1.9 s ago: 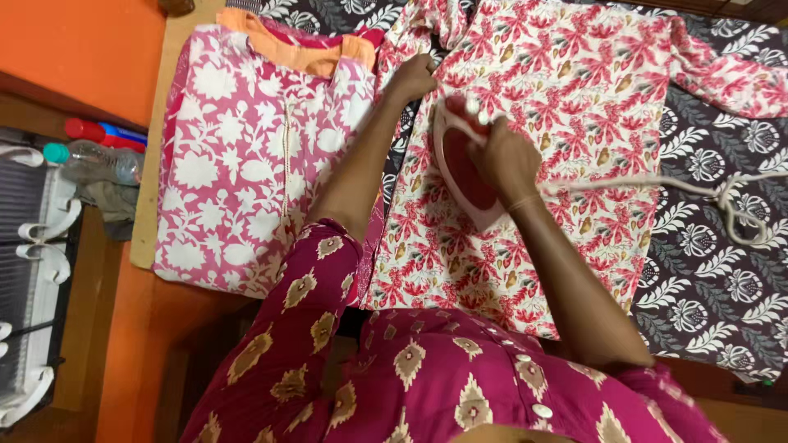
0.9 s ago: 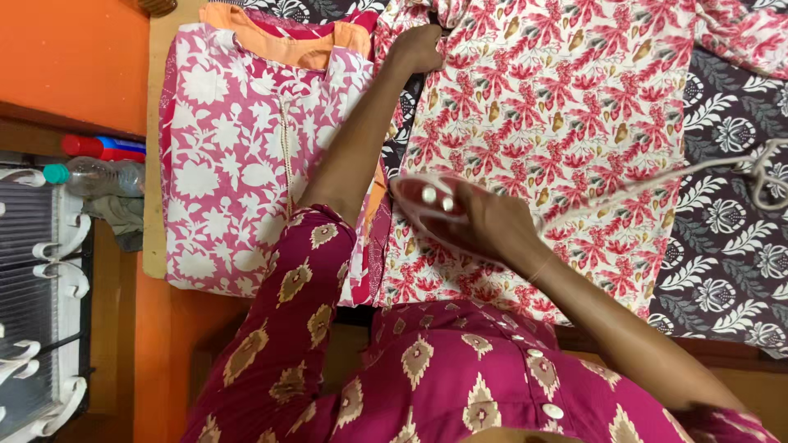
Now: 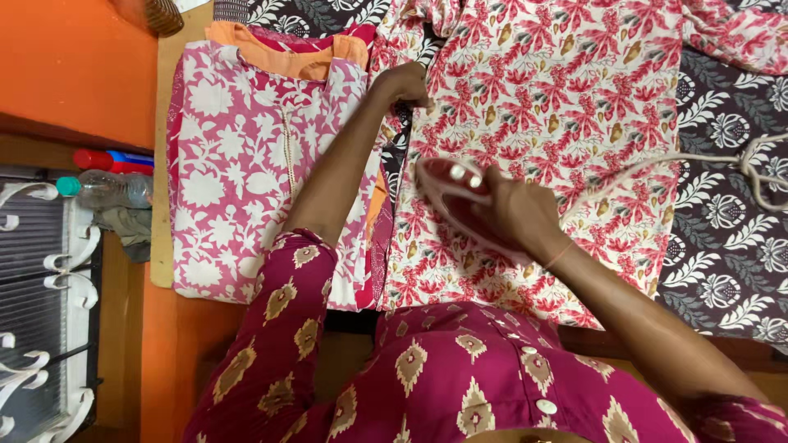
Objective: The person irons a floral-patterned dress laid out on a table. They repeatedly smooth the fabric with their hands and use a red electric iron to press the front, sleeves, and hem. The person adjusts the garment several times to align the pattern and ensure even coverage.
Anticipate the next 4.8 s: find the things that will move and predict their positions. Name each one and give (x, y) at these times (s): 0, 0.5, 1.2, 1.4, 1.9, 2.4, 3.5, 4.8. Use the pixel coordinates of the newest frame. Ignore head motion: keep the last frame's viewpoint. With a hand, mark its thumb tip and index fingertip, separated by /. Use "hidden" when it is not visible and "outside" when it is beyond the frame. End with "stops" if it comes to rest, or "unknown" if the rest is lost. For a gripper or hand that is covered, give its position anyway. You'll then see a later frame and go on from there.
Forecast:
red and white electric iron: (468, 207) (521, 206) (612, 203) (641, 274) (696, 221) outside outside outside
white dress with red floral print: (542, 148) (549, 165) (549, 165) (549, 165) (549, 165) (549, 165) (533, 135) hidden
left hand: (426, 104)/(418, 85) (446, 150)/(437, 125) (480, 195)/(455, 168) (472, 200)/(448, 172) (474, 200)/(450, 172) (472, 205)/(450, 178) (445, 79)/(424, 59) unknown
right hand: (470, 198)/(487, 185) (524, 199)/(541, 188) (606, 184)/(625, 171) (624, 259)/(652, 243) (700, 206)/(720, 186) outside (629, 80)/(661, 65) unknown

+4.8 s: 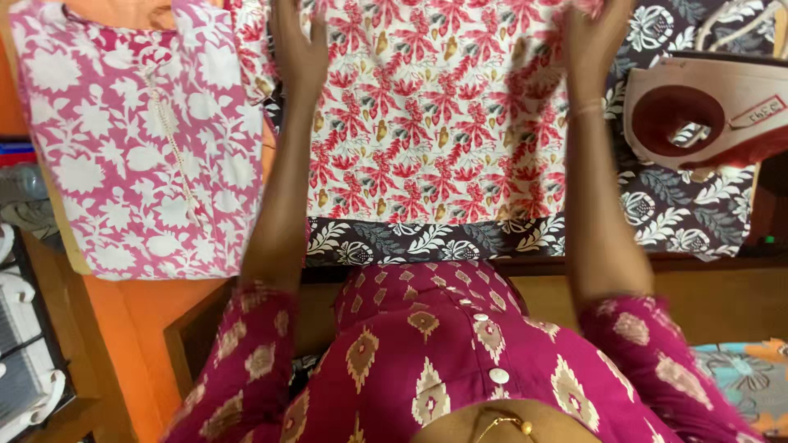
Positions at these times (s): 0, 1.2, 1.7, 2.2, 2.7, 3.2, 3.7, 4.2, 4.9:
red and white electric iron: (708, 113) (708, 113) (708, 113) (708, 113) (708, 113) (688, 120) (516, 209) (535, 90) (449, 106)
white dress with red floral print: hidden (435, 121) (439, 119) (442, 141) (437, 127) (439, 128) (430, 127) stops

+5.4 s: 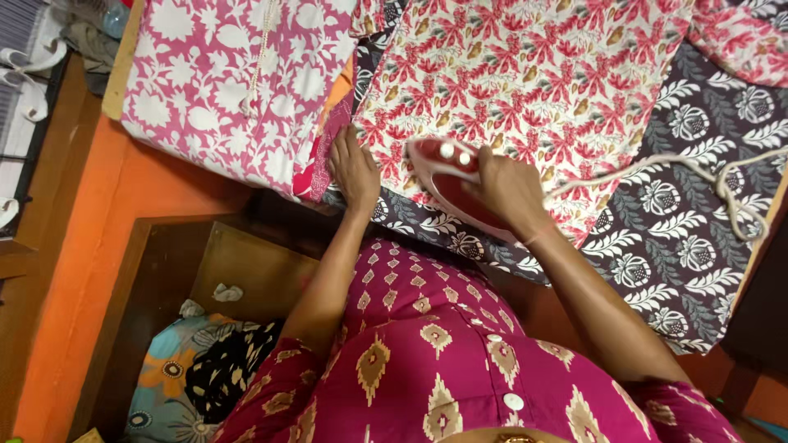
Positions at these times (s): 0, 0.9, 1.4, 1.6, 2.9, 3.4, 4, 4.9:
red and white electric iron: (461, 185) (417, 128) (392, 158) (396, 155) (452, 88) (447, 83) (538, 64) (624, 90)
white dress with red floral print: (523, 86) (497, 59) (485, 70) (484, 73) (505, 55) stops
left hand: (367, 147)/(352, 124) (356, 140)/(345, 128) (348, 152)/(338, 134) (346, 154)/(334, 135) (407, 135)/(393, 101) (406, 134)/(391, 102) (416, 95)/(403, 64) (420, 86)/(405, 52)
right hand: (468, 177)/(484, 166) (422, 113)/(447, 106) (403, 148)/(416, 139) (407, 150)/(427, 141) (457, 75)/(487, 68) (458, 67)/(480, 64) (554, 55)/(574, 58) (633, 94)/(660, 95)

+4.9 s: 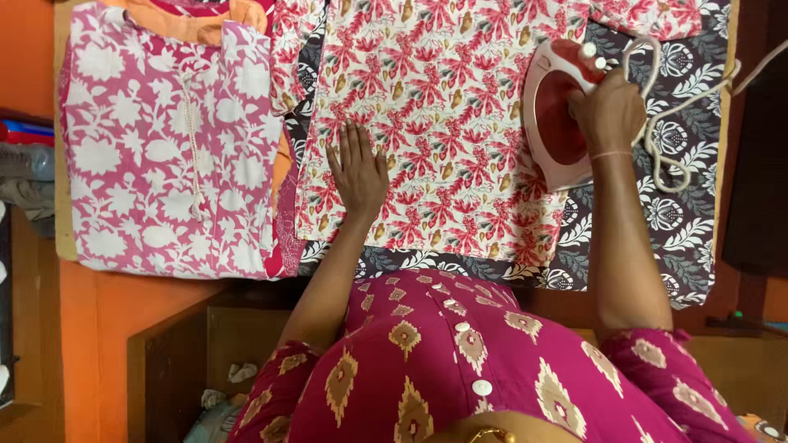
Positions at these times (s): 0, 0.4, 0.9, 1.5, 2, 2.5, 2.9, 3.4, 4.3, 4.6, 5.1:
red and white electric iron: (564, 111) (539, 244) (645, 97) (767, 81) (732, 86) stops
white dress with red floral print: (443, 111) (443, 111) (443, 111) (443, 111) (465, 133) (462, 166) (477, 214) (468, 198) (452, 193) (460, 182) (448, 171)
left hand: (380, 151)/(357, 126) (380, 151)/(355, 125) (381, 155)/(358, 129) (349, 140)/(330, 125) (347, 130)/(337, 112) (340, 140)/(335, 134) (345, 278)/(355, 263) (379, 235)/(357, 221) (331, 316)/(334, 307) (381, 218)/(374, 216) (513, 88)/(509, 61)
right hand: (572, 104)/(597, 98) (542, 240)/(571, 235) (646, 84)/(672, 80) (715, 113)/(771, 120) (588, 156)/(616, 153) (580, 169)/(589, 170) (620, 312)/(615, 303) (555, 236)/(574, 219) (565, 324)/(566, 320) (553, 221)/(568, 217) (518, 183)/(536, 172)

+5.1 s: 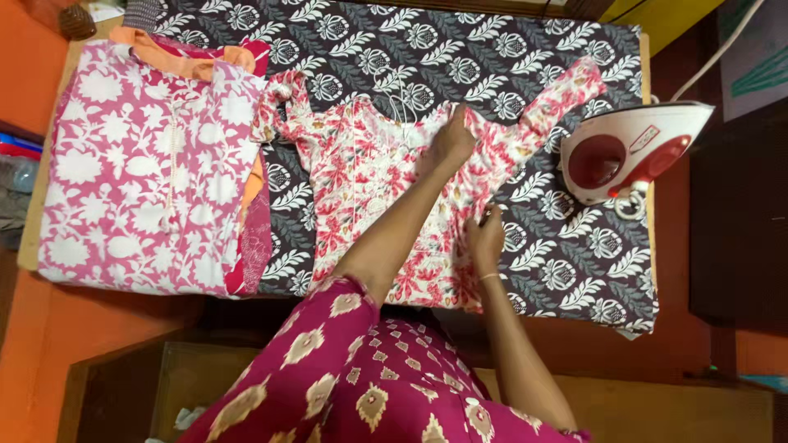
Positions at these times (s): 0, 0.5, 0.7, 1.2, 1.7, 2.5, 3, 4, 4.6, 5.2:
white dress with red floral print: (400, 203) (392, 200) (380, 200) (372, 188) (414, 246) outside outside (416, 244) (401, 204) (396, 223)
left hand: (464, 131)/(461, 107) (470, 122)/(465, 130) (450, 156)/(452, 156) (441, 219)/(445, 209) (341, 330)/(351, 323) outside outside (274, 147)/(264, 143) (323, 82)/(318, 74) (356, 159)/(354, 141)
right hand: (470, 218)/(486, 208) (490, 129)/(495, 127) (405, 75)/(405, 72) (389, 109)/(395, 106) (509, 174)/(494, 169) (625, 431)/(621, 430) outside (578, 153)/(584, 165) (476, 91)/(487, 94) (446, 152)/(451, 160)

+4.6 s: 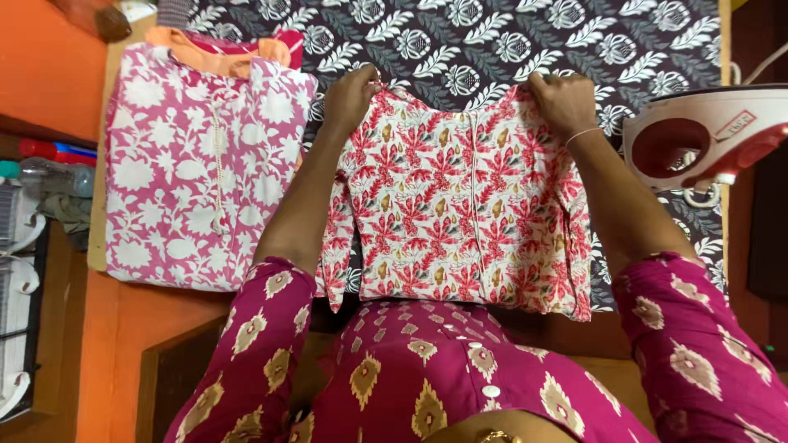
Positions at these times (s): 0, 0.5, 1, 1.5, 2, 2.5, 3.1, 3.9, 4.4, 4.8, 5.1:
white dress with red floral print: (453, 203) (450, 223) (451, 215) (445, 218) (466, 199) (466, 199) (466, 199) (466, 199) (453, 201) (443, 197) (470, 211)
left hand: (376, 84)/(372, 77) (410, 159)/(406, 142) (439, 178)/(420, 149) (443, 183)/(425, 157) (469, 206)/(451, 178) (468, 209)/(453, 183) (424, 212)/(413, 190) (421, 207)/(406, 184) (420, 205)/(406, 179) (532, 194)/(535, 171) (562, 181)/(577, 163)
right hand: (532, 84)/(543, 86) (505, 149)/(510, 157) (471, 151)/(465, 162) (480, 52)/(475, 66) (488, 214)/(515, 189) (492, 207)/(516, 183) (508, 209)/(528, 188) (511, 229)/(523, 214) (552, 242)/(580, 240) (587, 257)/(596, 258) (666, 262)/(672, 248)

